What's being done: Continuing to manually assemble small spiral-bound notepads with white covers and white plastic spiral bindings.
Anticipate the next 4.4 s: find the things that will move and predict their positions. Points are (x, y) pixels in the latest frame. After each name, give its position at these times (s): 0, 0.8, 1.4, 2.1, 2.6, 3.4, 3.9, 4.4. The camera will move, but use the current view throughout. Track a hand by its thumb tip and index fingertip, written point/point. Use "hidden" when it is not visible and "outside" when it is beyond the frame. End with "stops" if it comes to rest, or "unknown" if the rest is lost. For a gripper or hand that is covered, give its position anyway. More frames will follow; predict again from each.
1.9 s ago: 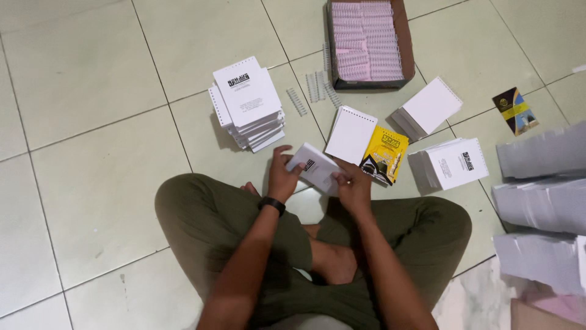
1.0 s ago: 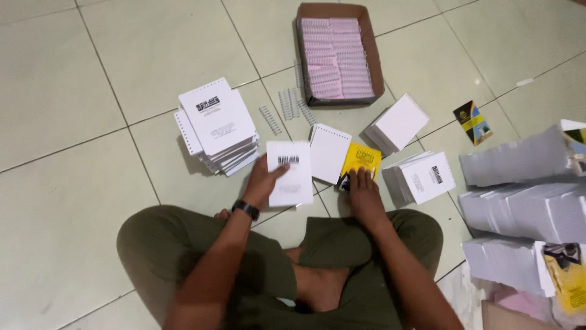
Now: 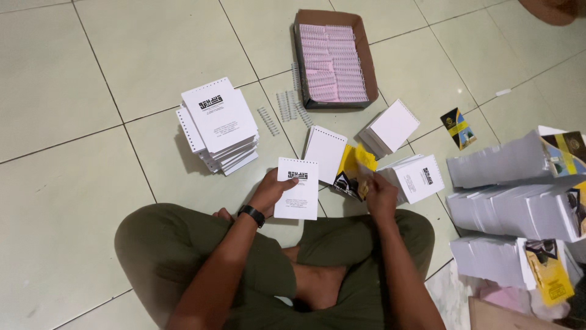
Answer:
white notepad with printed title page: (297, 189) (285, 194) (284, 195) (301, 183) (299, 189) (297, 187) (296, 190) (291, 184)
yellow printed cover: (361, 171) (284, 171) (281, 170) (280, 172) hidden hidden hidden hidden
blank white punched cover: (324, 153) (324, 153) (323, 152) (302, 178) hidden hidden hidden hidden
left hand: (300, 180)/(297, 175) (281, 168)/(271, 160) (280, 165)/(264, 159) (299, 177)/(293, 162) (290, 193)/(285, 181) (285, 189)/(274, 177) (292, 189)/(277, 176) (288, 179)/(273, 170)
right hand: (371, 179)/(373, 172) (317, 184)/(319, 158) (326, 178)/(320, 174) (308, 191)/(321, 169) (306, 199)/(308, 195) (306, 197)/(307, 198) (302, 205)/(308, 187) (307, 192)/(314, 169)

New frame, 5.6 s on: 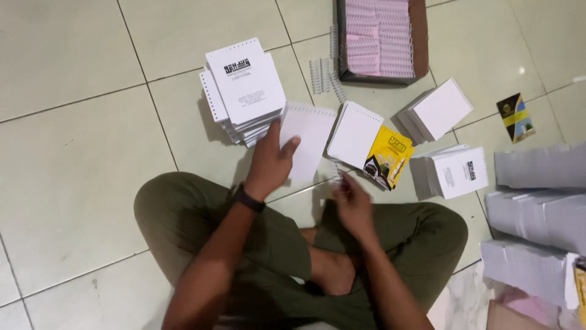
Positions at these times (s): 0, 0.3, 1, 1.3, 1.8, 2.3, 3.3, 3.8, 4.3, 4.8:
white notepad with printed title page: (305, 140) (302, 129) (303, 122) (304, 121) (298, 121) (316, 158) (332, 184) (333, 189) (332, 190) (332, 196)
white spiral binding: (337, 172) (307, 192) (292, 172) (292, 172) (299, 165) (367, 182) (351, 153) (354, 157) (351, 161) (354, 166)
left hand: (299, 137)/(284, 117) (298, 124)/(288, 105) (293, 121)/(289, 110) (293, 123)/(286, 110) (287, 120)/(283, 112) (317, 151)/(302, 131) (340, 179)/(333, 155) (336, 185)/(342, 165) (335, 184)/(341, 167) (341, 190)/(335, 162)
right hand: (339, 188)/(344, 173) (314, 206)/(335, 186) (303, 212)/(322, 179) (303, 197)/(325, 179) (311, 170)/(316, 158) (371, 192)/(373, 178) (355, 156)/(357, 152) (356, 164)/(361, 158) (353, 168)/(354, 161) (343, 164)/(345, 162)

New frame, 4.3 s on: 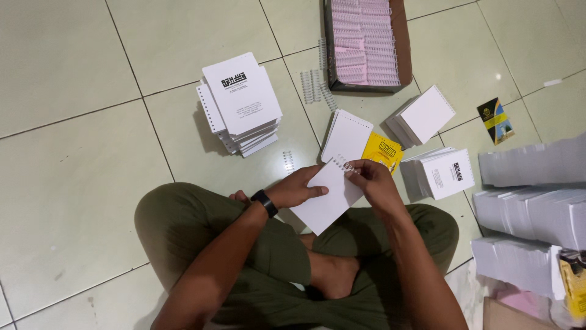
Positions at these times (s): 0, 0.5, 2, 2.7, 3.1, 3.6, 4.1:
right hand: (347, 173)/(347, 167) (336, 169)/(339, 167) (342, 175)/(349, 182) (347, 186)/(355, 192) (349, 183)/(357, 188) (351, 179)/(358, 182) (353, 177)/(355, 178)

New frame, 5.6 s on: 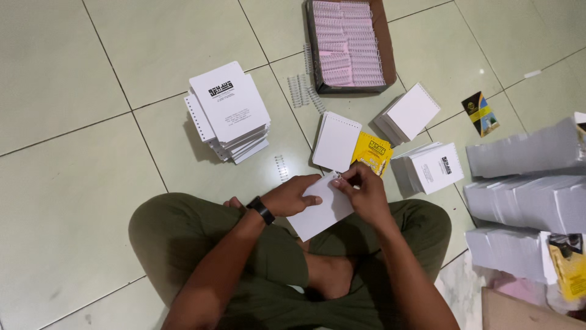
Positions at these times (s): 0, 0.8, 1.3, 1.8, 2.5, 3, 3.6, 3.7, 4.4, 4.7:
white notepad with printed title page: (320, 205) (321, 202) (322, 205) (318, 207) (318, 206) (318, 211) (317, 200) (317, 199) (328, 192) (332, 183)
white spiral binding: (340, 179) (339, 177) (342, 180) (338, 182) (339, 181) (342, 187) (342, 178) (341, 175) (351, 173) (341, 169)
left hand: (321, 197)/(325, 178) (326, 196)/(327, 174) (333, 198)/(327, 172) (328, 199)/(324, 174) (329, 197)/(326, 172) (323, 202)/(325, 179) (329, 196)/(322, 170) (323, 193)/(321, 169) (325, 191)/(323, 169) (325, 188)/(320, 176)
right hand: (335, 181)/(345, 178) (345, 191)/(352, 188) (342, 196)/(347, 184) (339, 193)/(337, 188) (338, 191)/(343, 184) (334, 193)/(338, 192) (339, 191)/(347, 191) (344, 192)/(350, 191) (342, 179)/(347, 167) (335, 196)/(340, 189)

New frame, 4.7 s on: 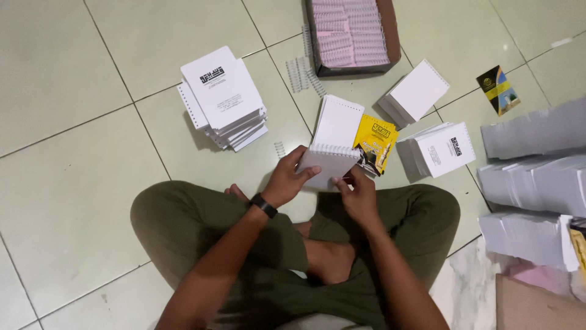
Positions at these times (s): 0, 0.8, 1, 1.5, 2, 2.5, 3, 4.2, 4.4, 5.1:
white notepad with printed title page: (328, 166) (329, 177) (330, 178) (428, 94) (422, 87) (414, 88) stops
white spiral binding: (334, 150) (328, 173) (333, 170) (451, 67) (439, 68) (435, 70) stops
white page block with black logo: (222, 87) (222, 87) (222, 87) (222, 87) (222, 87) (222, 87) (213, 89) (315, 159) (324, 160) (322, 165)
left hand: (321, 170)/(316, 159) (319, 178)/(324, 167) (322, 174)/(330, 166) (305, 155)/(304, 142) (302, 154)/(304, 148) (295, 156)/(296, 150) (299, 155)/(292, 153) (300, 156)/(297, 141) (303, 163)/(306, 152) (307, 170)/(308, 159)
right hand: (333, 179)/(339, 172) (339, 185)/(337, 180) (336, 184)/(335, 177) (437, 112)/(440, 106) (417, 111)/(439, 106) (284, 110)/(290, 98) (225, 96)/(242, 85) (314, 173)/(325, 158) (323, 173)/(332, 159) (330, 176)/(330, 172)

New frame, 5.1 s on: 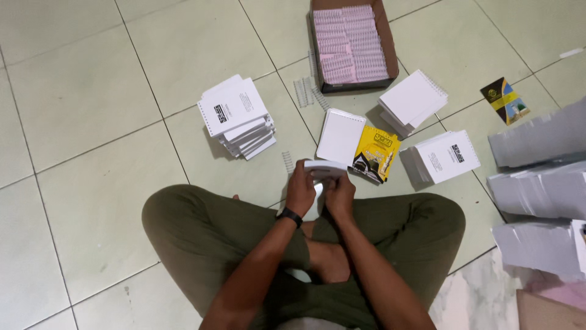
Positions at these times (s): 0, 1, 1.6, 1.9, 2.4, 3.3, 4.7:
white page block with black logo: (325, 170) (305, 163) (310, 162) (311, 164) (296, 168) (297, 181) (328, 174)
yellow printed cover: (375, 154) (375, 154) (377, 151) (378, 150) (317, 157) (294, 155) hidden
blank white punched cover: (341, 137) (341, 137) (341, 137) (341, 137) (341, 137) (338, 138) (328, 178)
left hand: (310, 173)/(311, 163) (301, 159)/(297, 149) (305, 159)/(303, 150) (307, 159)/(306, 151) (306, 155)/(305, 147) (289, 150)/(282, 145) (310, 176)/(307, 164)
right hand: (334, 181)/(334, 177) (373, 176)/(371, 154) (379, 176)/(374, 176) (391, 166)/(387, 162) (324, 185)/(308, 174) (341, 162)/(334, 158) (334, 183)/(336, 182)

